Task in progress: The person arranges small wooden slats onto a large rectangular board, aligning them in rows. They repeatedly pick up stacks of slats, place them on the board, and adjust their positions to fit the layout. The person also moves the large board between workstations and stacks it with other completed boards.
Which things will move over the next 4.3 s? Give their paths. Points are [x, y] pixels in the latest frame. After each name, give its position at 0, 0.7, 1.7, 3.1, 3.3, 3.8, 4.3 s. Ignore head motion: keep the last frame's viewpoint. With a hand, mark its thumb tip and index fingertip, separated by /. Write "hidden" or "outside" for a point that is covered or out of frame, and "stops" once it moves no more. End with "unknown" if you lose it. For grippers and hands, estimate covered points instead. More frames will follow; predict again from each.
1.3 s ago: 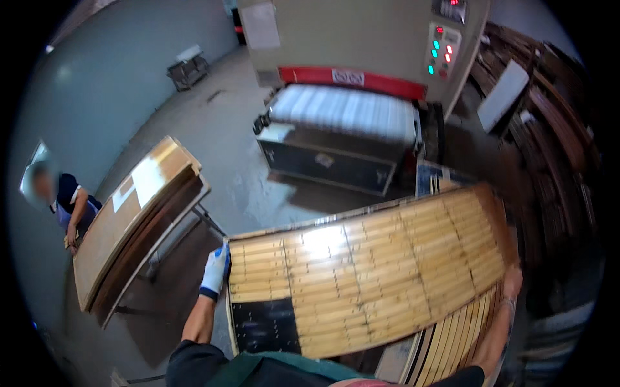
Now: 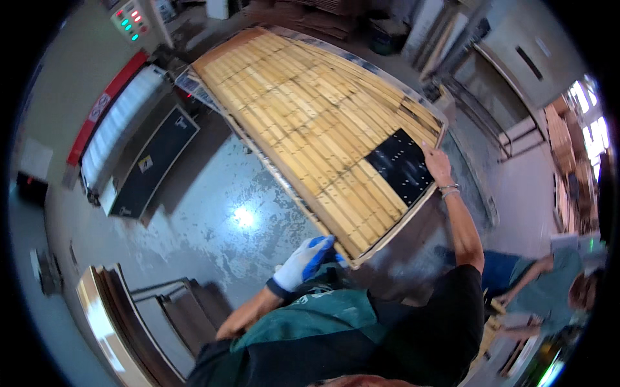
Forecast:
large board covered with rows of wooden slats: [310, 140] [300, 107] [266, 116] stops
empty rimmed board with white patches: [103, 337] [103, 337] [103, 337] [103, 337] [103, 337] outside [161, 321]
left hand: [324, 242]/[333, 248] [311, 231]/[312, 239] outside outside outside outside outside
right hand: [419, 146]/[423, 158] [383, 132]/[388, 130] [187, 351]/[188, 351] outside outside outside [168, 344]/[171, 344]

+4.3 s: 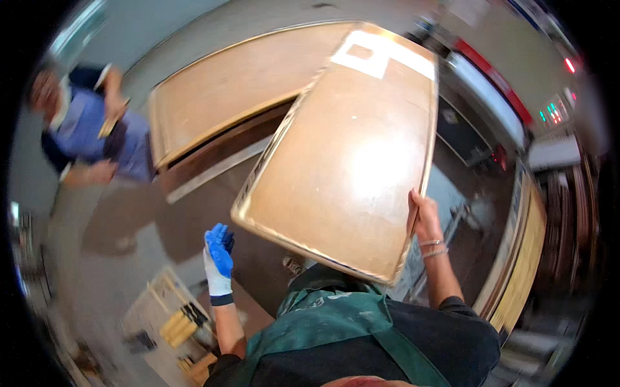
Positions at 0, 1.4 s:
empty rimmed board with white patches: [356, 150] [474, 252]
left hand: [206, 234]/[219, 225] [486, 174]/[477, 182]
right hand: [411, 190]/[408, 191] [504, 329]/[495, 342]

